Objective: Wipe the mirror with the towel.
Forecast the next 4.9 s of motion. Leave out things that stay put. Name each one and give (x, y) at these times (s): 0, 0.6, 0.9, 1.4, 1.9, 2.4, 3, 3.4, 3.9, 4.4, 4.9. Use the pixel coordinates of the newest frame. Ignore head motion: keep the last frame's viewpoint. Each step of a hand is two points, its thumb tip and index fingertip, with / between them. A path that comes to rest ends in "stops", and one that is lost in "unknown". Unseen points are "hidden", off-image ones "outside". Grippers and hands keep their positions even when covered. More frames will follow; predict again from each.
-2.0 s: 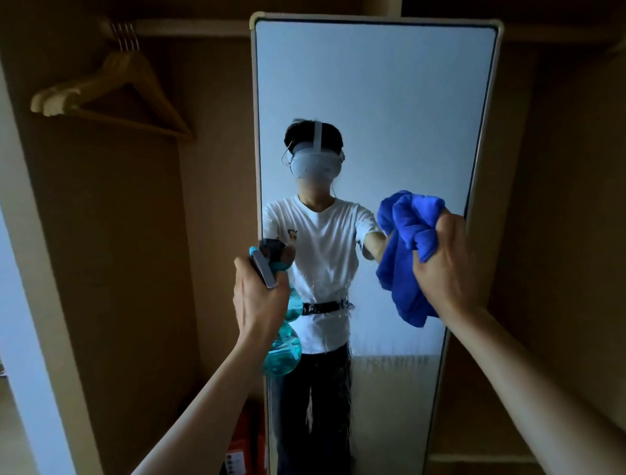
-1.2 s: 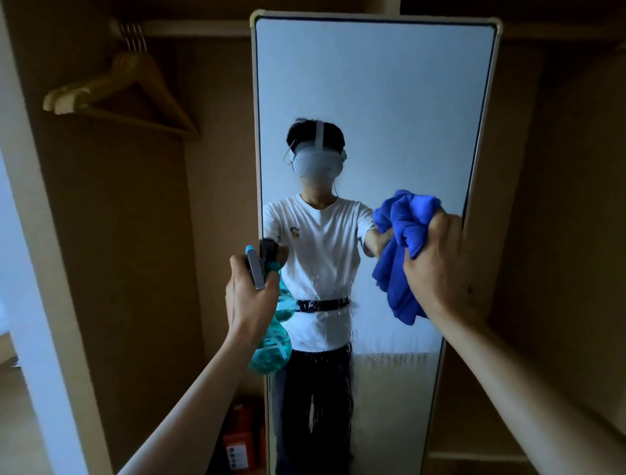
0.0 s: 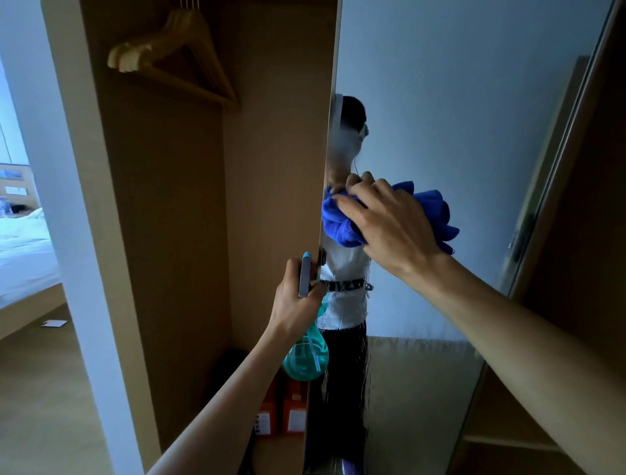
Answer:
blue towel: (391, 220) (377, 288) (376, 299) (384, 248) (380, 308) (421, 232) (415, 302) (467, 233) (449, 311) (498, 247) (484, 309)
teal spray bottle: (306, 328) (304, 336) (302, 338) (304, 342) (309, 346) (327, 329) (335, 336) (347, 336) (351, 340) (351, 344) (354, 345)
left hand: (321, 285)/(314, 276) (319, 291)/(314, 282) (317, 295)/(315, 282) (318, 299)/(315, 287) (319, 303)/(315, 293) (339, 287)/(328, 278) (349, 294)/(335, 286) (358, 294)/(339, 274) (363, 296)/(343, 278) (364, 299)/(342, 277) (365, 301)/(342, 281)
right hand: (373, 223)/(346, 197) (357, 287)/(333, 264) (353, 301)/(332, 279) (367, 256)/(346, 226) (356, 311)/(337, 288) (407, 235)/(382, 208) (397, 310)/(374, 283) (450, 236)/(424, 208) (428, 314)/(408, 291) (479, 248)/(454, 221) (461, 308)/(439, 285)

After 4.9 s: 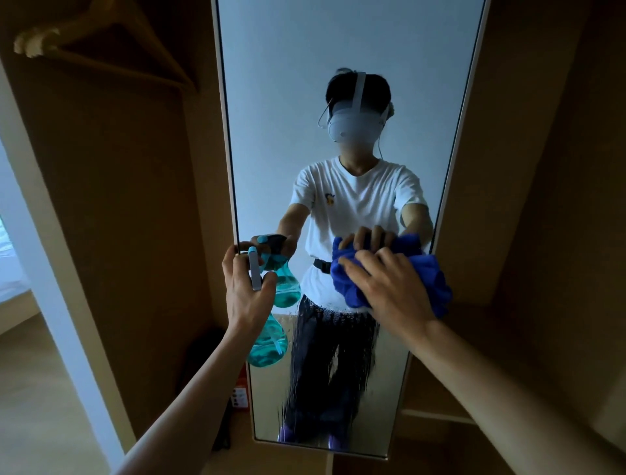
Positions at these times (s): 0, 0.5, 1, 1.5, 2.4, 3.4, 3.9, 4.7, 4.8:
blue towel: (391, 282) (413, 241) (414, 279) (434, 245) (414, 285) (339, 261) (244, 263) (403, 267) (406, 267)
teal spray bottle: (263, 317) (264, 318) (268, 322) (265, 324) (257, 325) (232, 318) (220, 320) (228, 323) (228, 324)
left hand: (273, 275)/(259, 256) (271, 274)/(259, 260) (275, 277)/(260, 261) (276, 282)/(262, 261) (267, 282)/(248, 257) (243, 277)/(234, 273) (228, 280)/(226, 273) (237, 287)/(228, 279) (238, 287)/(228, 280)
right hand: (371, 282)/(349, 259) (391, 244)/(368, 215) (396, 280)/(373, 259) (421, 248)/(393, 218) (418, 295)/(406, 257) (343, 252)/(350, 235) (242, 259)/(252, 239) (407, 267)/(422, 241) (410, 267)/(426, 241)

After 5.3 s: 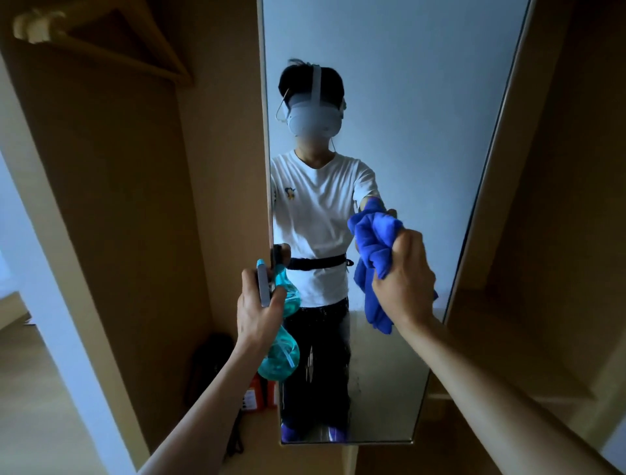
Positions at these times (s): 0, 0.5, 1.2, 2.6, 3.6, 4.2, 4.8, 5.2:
blue towel: (379, 262) (299, 274) (322, 284) (324, 330) (358, 307) (377, 295) (399, 288) (408, 288)
teal spray bottle: (274, 330) (266, 335) (258, 351) (256, 362) (279, 367) (294, 362) (299, 366) (300, 367)
left hand: (282, 288)/(269, 285) (277, 289)/(268, 288) (269, 308)/(269, 299) (271, 315)/(269, 313) (290, 323)/(276, 322) (301, 318)/(287, 301) (308, 322)/(288, 298) (308, 323)/(289, 300)
right hand: (382, 259)/(394, 240) (301, 278)/(297, 243) (301, 282)/(286, 258) (303, 333)/(287, 311) (339, 311)/(318, 289) (354, 303)/(334, 276) (379, 295)/(355, 269) (386, 291)/(366, 268)

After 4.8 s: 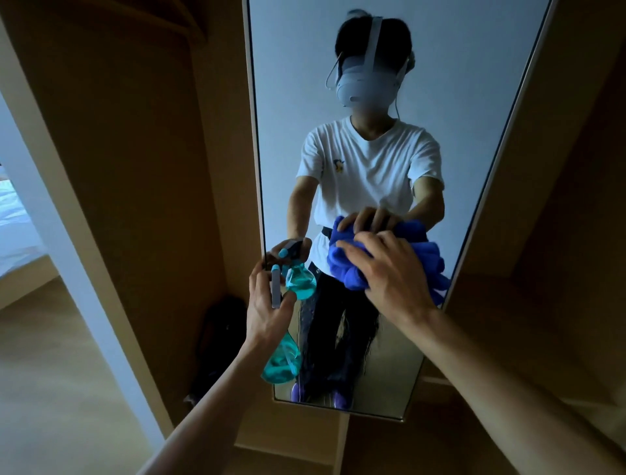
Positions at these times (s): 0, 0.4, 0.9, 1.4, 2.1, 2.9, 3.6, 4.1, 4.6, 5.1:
blue towel: (389, 264) (400, 265) (405, 297) (434, 264) (456, 259) (431, 316) (443, 288) (406, 287) (292, 284) (282, 281)
teal spray bottle: (280, 333) (282, 335) (278, 338) (284, 337) (283, 338) (279, 341) (276, 334) (268, 332) (255, 327) (257, 327)
left hand: (292, 291)/(277, 266) (292, 293)/(278, 268) (292, 295)/(279, 271) (297, 295)/(286, 278) (296, 295)/(287, 281) (294, 296)/(285, 282) (288, 292)/(281, 276) (281, 291)/(277, 279) (266, 282)/(259, 279) (268, 286)/(259, 285)
right hand: (368, 270)/(344, 241) (376, 266)/(356, 241) (382, 295)/(361, 275) (408, 263)/(388, 237) (433, 257)/(410, 228) (429, 322)/(422, 285) (440, 287)/(461, 270) (404, 286)/(421, 269) (293, 281)/(306, 256) (283, 278)/(292, 253)

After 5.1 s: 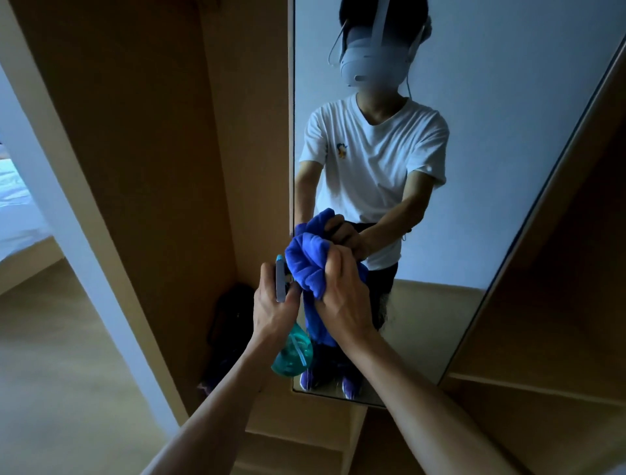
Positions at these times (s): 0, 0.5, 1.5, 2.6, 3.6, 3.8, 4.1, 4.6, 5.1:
blue towel: (313, 277) (434, 288) (412, 286) (340, 284) (346, 292) (346, 302) (350, 334) (397, 276) (392, 337)
teal spray bottle: (289, 326) (301, 326) (293, 334) (269, 346) (266, 358) (269, 360) (274, 363) (297, 367) (303, 373)
left hand: (300, 283)/(288, 281) (301, 282)/(289, 277) (302, 288)/(290, 284) (284, 303)/(286, 295) (284, 317)/(285, 310) (284, 319)/(284, 313) (292, 318)/(288, 315) (304, 328)/(298, 315) (318, 333)/(311, 322)
right hand: (314, 274)/(325, 247) (435, 283)/(452, 264) (412, 281)/(430, 267) (322, 286)/(303, 256) (330, 298)/(315, 264) (331, 305)/(316, 275) (329, 334)/(316, 312) (378, 275)/(358, 247) (368, 332)/(351, 316)

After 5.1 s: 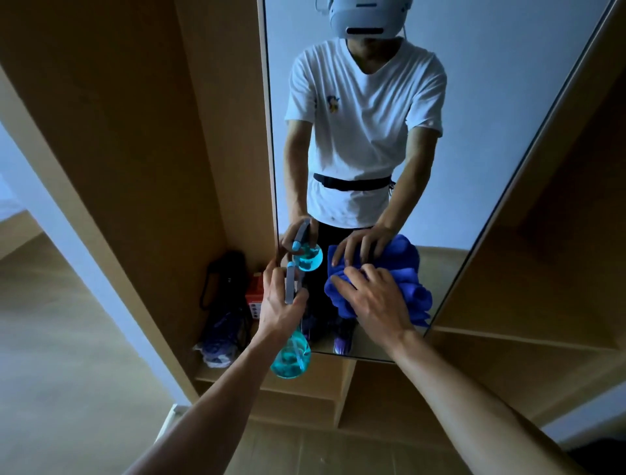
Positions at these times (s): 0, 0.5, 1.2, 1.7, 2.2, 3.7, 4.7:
blue towel: (379, 293) (431, 233) (422, 292) (463, 253) (454, 295) (447, 272) (286, 269)
teal spray bottle: (291, 330) (297, 319) (294, 326) (305, 325) (299, 327) (286, 321) (262, 316)
left hand: (304, 291)/(297, 280) (311, 282)/(299, 266) (309, 286)/(301, 271) (319, 290)/(306, 272) (315, 293)/(303, 274) (300, 281)/(294, 268) (276, 273)/(267, 272)
right hand: (355, 289)/(338, 274) (409, 234)/(388, 205) (398, 288)/(379, 273) (436, 248)/(415, 227) (435, 295)/(411, 273) (452, 272)/(465, 253) (281, 272)/(297, 251)

